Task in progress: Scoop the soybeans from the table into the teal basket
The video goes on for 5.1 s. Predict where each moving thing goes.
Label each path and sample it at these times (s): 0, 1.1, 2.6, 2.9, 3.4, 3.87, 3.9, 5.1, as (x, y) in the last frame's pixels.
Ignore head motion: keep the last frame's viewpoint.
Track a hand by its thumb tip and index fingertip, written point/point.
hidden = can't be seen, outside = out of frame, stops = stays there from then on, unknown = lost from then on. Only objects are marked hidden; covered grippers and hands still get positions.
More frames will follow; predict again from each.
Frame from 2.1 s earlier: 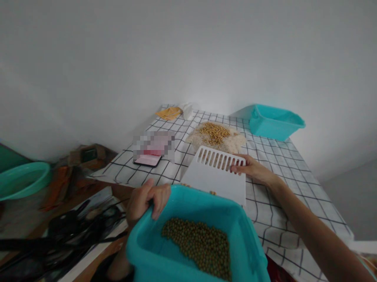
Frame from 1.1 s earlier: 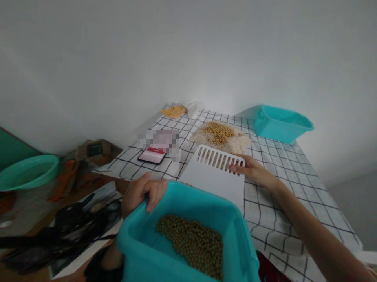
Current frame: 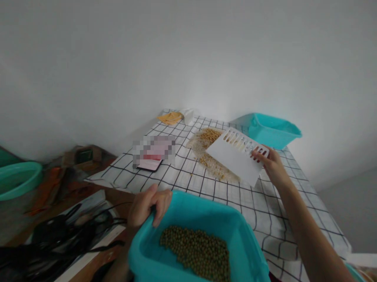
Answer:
teal plastic basket: (197, 241) (187, 242) (207, 249) (207, 248) (207, 248) (207, 250) stops
white slotted plastic scraper: (238, 155) (225, 164) (231, 165) (231, 167) (230, 168) (228, 171) (228, 171) (226, 179)
left hand: (156, 184)/(151, 230) (145, 183)/(138, 227) (164, 189)/(162, 234) stops
right hand: (251, 152)/(252, 151) (241, 159)/(241, 161) (245, 160)/(247, 161) (244, 161)/(247, 162) (244, 163)/(247, 164) (242, 165)/(244, 165) (242, 164)/(244, 165) (239, 173)/(240, 172)

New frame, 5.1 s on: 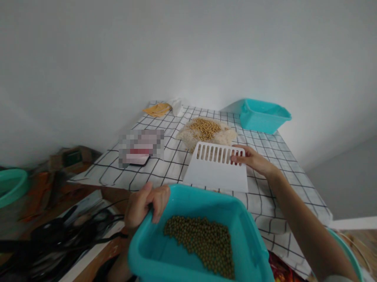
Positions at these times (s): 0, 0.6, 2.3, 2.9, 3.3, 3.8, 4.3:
teal plastic basket: (198, 237) (197, 237) (175, 212) (178, 212) stops
white slotted plastic scraper: (217, 167) (213, 172) (246, 125) (231, 131) (227, 131) (213, 127) (210, 130)
pile of soybeans: (205, 128) (205, 128) (205, 128) (205, 128) (205, 128) (205, 128) (196, 138)
left hand: (149, 182)/(152, 225) (149, 183)/(153, 227) (134, 179)/(133, 219) (135, 181)/(137, 222) stops
right hand: (230, 160)/(230, 159) (225, 165)/(224, 165) (261, 121)/(258, 127) (242, 128)/(243, 133) (240, 129)/(242, 133) (224, 121)/(225, 125) (225, 124)/(228, 130)

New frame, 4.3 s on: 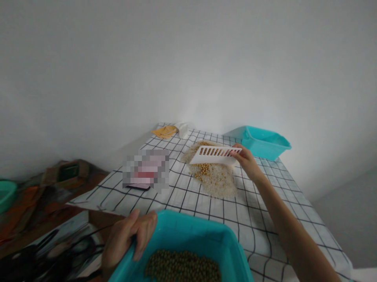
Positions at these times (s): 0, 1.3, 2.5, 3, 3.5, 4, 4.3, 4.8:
teal plastic basket: (183, 251) (183, 257) (183, 261) (183, 262) (183, 263) (183, 266) (182, 266) (170, 267)
white slotted plastic scraper: (215, 155) (186, 160) (187, 172) (193, 176) (202, 179) (219, 163) (214, 176) (198, 193)
left hand: (138, 209)/(136, 264) (137, 213)/(134, 268) (139, 210)/(133, 265) (138, 210)/(134, 263) (137, 209)/(134, 264) (139, 209)/(134, 264) (139, 208)/(135, 263) (129, 206)/(120, 259)
right hand: (230, 151)/(233, 156) (199, 150)/(200, 149) (202, 157)/(204, 156) (204, 160)/(205, 159) (217, 159)/(219, 158) (236, 155)/(238, 155) (226, 167)/(228, 165) (210, 181)/(215, 181)

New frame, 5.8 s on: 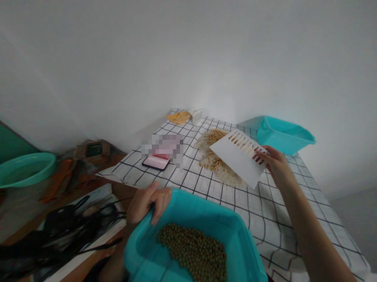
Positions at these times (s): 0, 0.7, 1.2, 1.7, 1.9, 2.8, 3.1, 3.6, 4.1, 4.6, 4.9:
teal plastic basket: (193, 240) (197, 239) (187, 237) (184, 238) (184, 239) (185, 241) (184, 243) (173, 240) (172, 240) (194, 236) (196, 237)
white slotted plastic scraper: (241, 157) (240, 155) (234, 160) (237, 159) (230, 171) (218, 178) (226, 166) (213, 171) (217, 168) (244, 155) (236, 161)
pile of soybeans: (214, 139) (214, 139) (221, 139) (215, 138) (223, 139) (219, 137) stops
left hand: (155, 181)/(147, 226) (160, 184)/(155, 226) (154, 180)/(145, 224) (152, 180)/(145, 224) (151, 180)/(143, 223) (150, 180)/(144, 224) (150, 179)/(143, 223) (142, 176)/(130, 215) (141, 176)/(129, 217) (155, 181)/(151, 225) (156, 182)/(151, 225)
right hand: (254, 151)/(256, 152) (256, 151)/(254, 150) (250, 159)/(246, 158) (255, 155)/(253, 155) (246, 162)/(245, 164) (233, 171)/(236, 172) (244, 156)/(243, 158) (226, 161)/(226, 162) (231, 160)/(232, 162) (259, 148)/(259, 148) (252, 152)/(250, 152)

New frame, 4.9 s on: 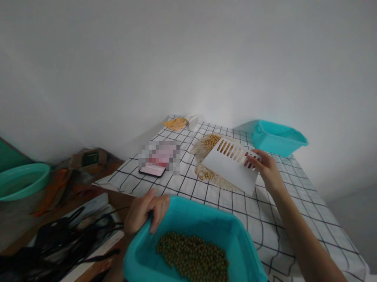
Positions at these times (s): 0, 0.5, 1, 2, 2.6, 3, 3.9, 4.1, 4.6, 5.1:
teal plastic basket: (193, 244) (188, 245) (187, 245) (187, 245) (199, 249) (209, 253) (190, 249) (187, 248) (189, 251) (189, 250)
white slotted plastic scraper: (233, 164) (231, 164) (229, 165) (225, 165) (239, 169) (239, 194) (237, 180) (233, 184) (238, 181) (236, 175)
left hand: (153, 189)/(148, 234) (150, 192)/(145, 238) (149, 193)/(143, 239) (149, 191)/(145, 238) (161, 190)/(157, 237) (170, 192)/(165, 240) (153, 187)/(146, 233) stops
right hand: (247, 156)/(246, 156) (245, 158)/(244, 157) (243, 158)/(241, 158) (238, 159)/(236, 158) (257, 161)/(257, 162) (254, 184)/(253, 182) (251, 170)/(250, 172) (248, 172)/(247, 175) (255, 172)/(254, 173) (252, 168)/(251, 168)

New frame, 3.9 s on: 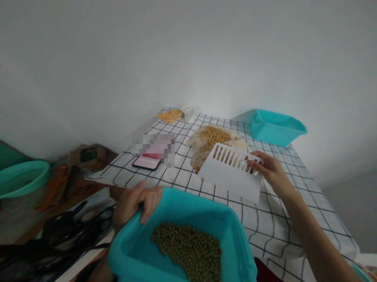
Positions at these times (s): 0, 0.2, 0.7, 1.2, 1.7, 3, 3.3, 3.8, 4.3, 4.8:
teal plastic basket: (183, 239) (180, 239) (182, 241) (182, 240) (175, 239) (173, 240) stops
white slotted plastic scraper: (232, 172) (229, 175) (233, 172) (232, 166) (229, 166) (221, 165) (217, 169) (212, 173) (209, 179) (212, 173)
left hand: (144, 180)/(138, 225) (142, 181)/(137, 226) (143, 181)/(137, 227) (142, 182)/(138, 226) (137, 176)/(132, 219) (136, 178)/(146, 192) (146, 175)/(153, 164) (136, 194)/(148, 197) (148, 178)/(157, 169) (133, 184)/(132, 221)
right hand: (246, 161)/(246, 162) (243, 163)/(242, 165) (250, 162)/(249, 164) (248, 159)/(247, 159) (243, 159)/(243, 157) (234, 157)/(234, 157) (232, 158)/(232, 160) (226, 161)/(226, 163) (222, 164)/(223, 168) (229, 161)/(228, 164)

